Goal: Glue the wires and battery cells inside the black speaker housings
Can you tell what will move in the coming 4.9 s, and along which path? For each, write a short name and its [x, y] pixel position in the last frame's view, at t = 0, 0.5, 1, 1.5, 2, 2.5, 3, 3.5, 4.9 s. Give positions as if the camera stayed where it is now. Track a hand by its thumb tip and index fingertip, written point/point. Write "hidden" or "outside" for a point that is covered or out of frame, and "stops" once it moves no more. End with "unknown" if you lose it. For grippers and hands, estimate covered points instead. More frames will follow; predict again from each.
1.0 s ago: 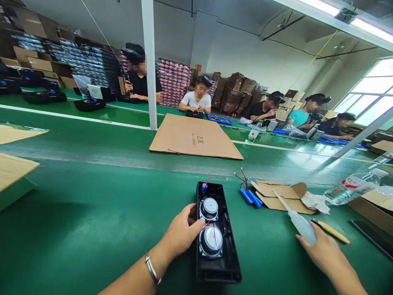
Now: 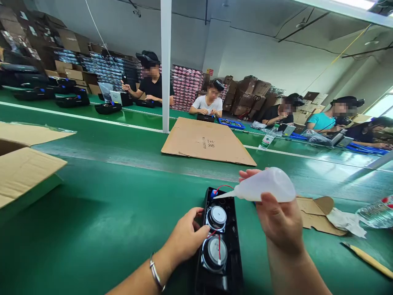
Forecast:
translucent glue squeeze bottle: [263, 186] [238, 197] [235, 199] [235, 200] [233, 200] [235, 199] [240, 194] [247, 189] [326, 240]
black speaker housing with two drivers: [219, 241] [220, 243] [221, 243] [221, 243] [217, 244] [214, 244] [214, 243] [215, 244] [211, 204]
left hand: [208, 226]/[207, 212] [212, 225]/[208, 212] [212, 224]/[208, 212] [211, 224]/[208, 212] [208, 224]/[206, 214] [201, 225]/[204, 215] [200, 226]/[204, 216] [201, 225]/[204, 216] [193, 203]/[195, 208]
right hand: [263, 192]/[264, 172] [226, 203]/[238, 179] [225, 201]/[235, 180] [224, 202]/[232, 182] [224, 204]/[232, 182] [225, 203]/[233, 181] [231, 199]/[240, 178] [241, 192]/[249, 173] [226, 234]/[219, 225]

